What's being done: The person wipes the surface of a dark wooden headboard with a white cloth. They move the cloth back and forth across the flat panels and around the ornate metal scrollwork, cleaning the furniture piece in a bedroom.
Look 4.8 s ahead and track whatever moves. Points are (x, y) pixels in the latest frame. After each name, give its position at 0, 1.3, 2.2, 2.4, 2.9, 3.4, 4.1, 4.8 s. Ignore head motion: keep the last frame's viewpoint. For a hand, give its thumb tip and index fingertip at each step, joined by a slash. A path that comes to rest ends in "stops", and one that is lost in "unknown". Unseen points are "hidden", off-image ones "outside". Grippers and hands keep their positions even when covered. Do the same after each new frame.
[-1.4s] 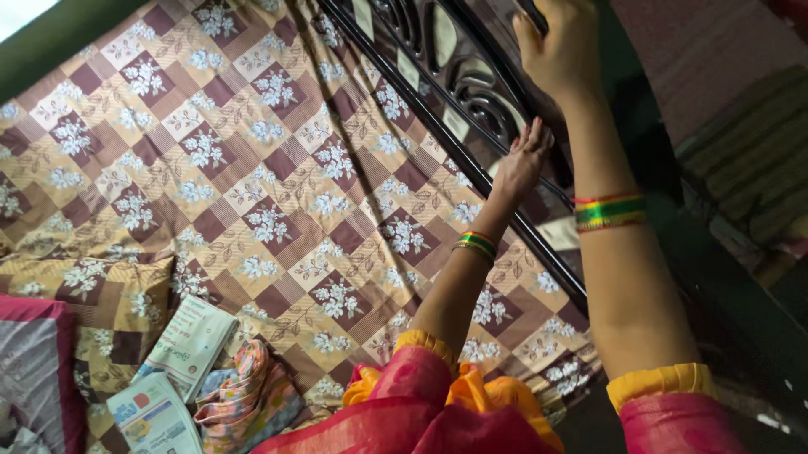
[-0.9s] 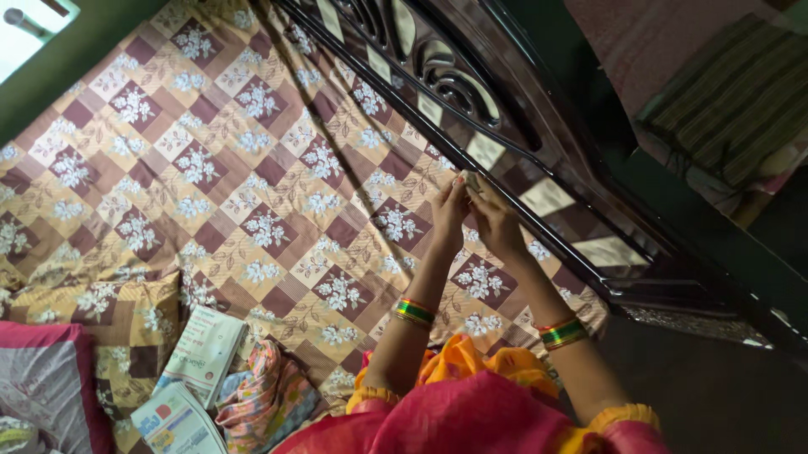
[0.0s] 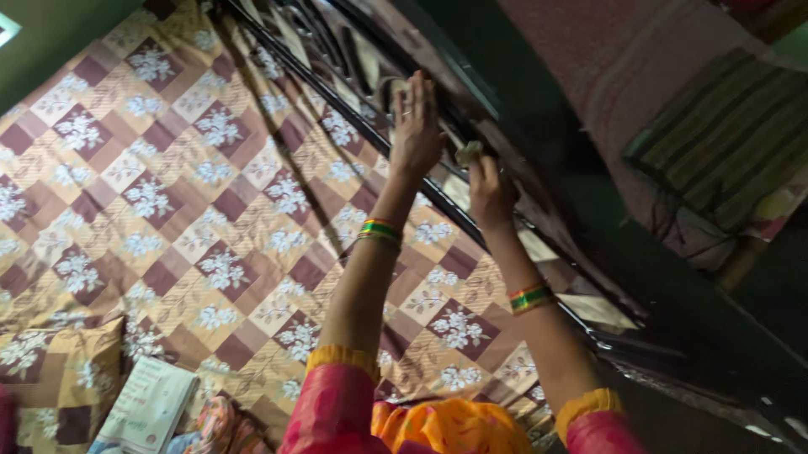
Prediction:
small white cloth: (470, 154) (472, 120) (453, 136) (425, 116) (434, 119) (463, 162) (443, 120) (417, 121)
left hand: (442, 132)/(427, 81) (425, 92)/(442, 61) (438, 130)/(444, 91) (436, 136)/(439, 88) (429, 139)/(427, 86) (430, 138)/(422, 85) (427, 136)/(420, 85) (422, 89)/(358, 17)
right hand: (475, 166)/(471, 153) (481, 127)/(478, 119) (460, 143)/(459, 134) (435, 129)/(434, 113) (437, 131)/(437, 118) (465, 172)/(465, 167) (441, 117)/(439, 123) (411, 121)/(414, 119)

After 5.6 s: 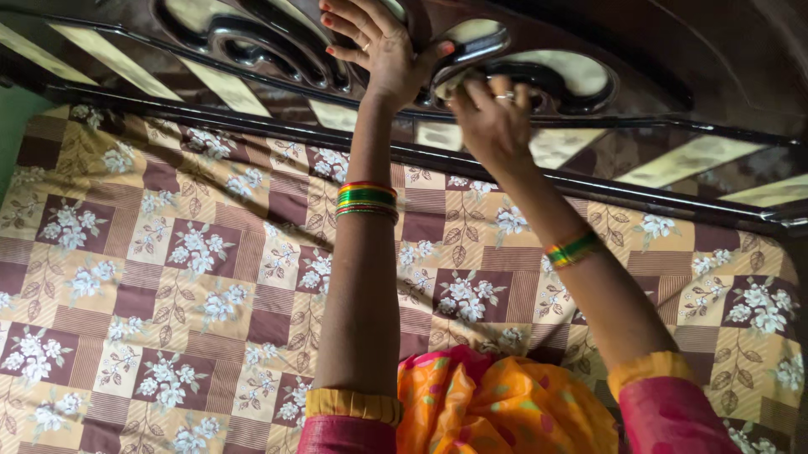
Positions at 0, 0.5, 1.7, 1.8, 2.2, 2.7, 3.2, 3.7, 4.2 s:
small white cloth: (448, 88) (487, 72) (519, 104) (519, 111) (479, 181) (458, 174) (481, 35) (480, 31) (478, 25)
left hand: (452, 42)/outside (447, 43)/outside (446, 49)/(346, 7) (424, 67)/(356, 30) (445, 193)/(448, 171) (445, 192)/(448, 167) (439, 136)/(395, 67) (442, 149)/(394, 79) (440, 152)/(391, 80)
right hand: (449, 103)/(455, 88) (489, 84)/(485, 70) (517, 120)/(514, 111) (518, 125)/(518, 116) (495, 184)/(491, 174) (472, 204)/(452, 184) (474, 68)/(469, 46) (431, 110)/(430, 100) (489, 23)/(494, 35)

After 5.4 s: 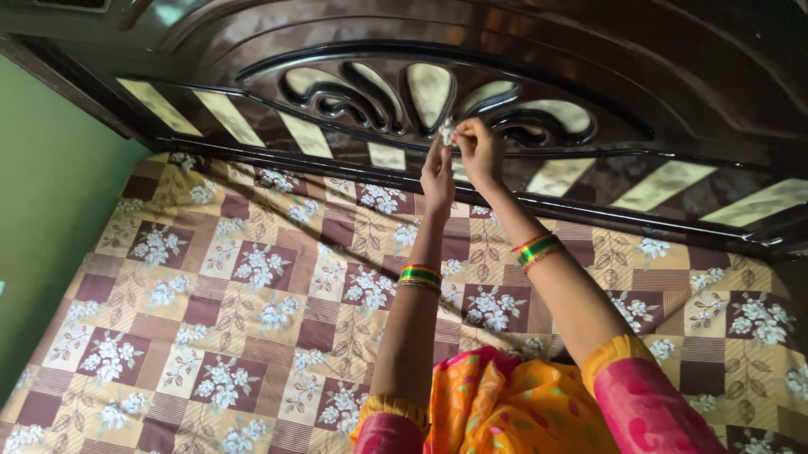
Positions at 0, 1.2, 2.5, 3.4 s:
small white cloth: (447, 132) (416, 104) (506, 105) (595, 91)
left hand: (448, 147)/(438, 131) (409, 107)/(409, 105) (499, 125)/(503, 109) (513, 110)/(487, 50)
right hand: (454, 133)/(456, 128) (476, 90)/(472, 37) (519, 135)/(517, 91) (590, 121)/(600, 100)

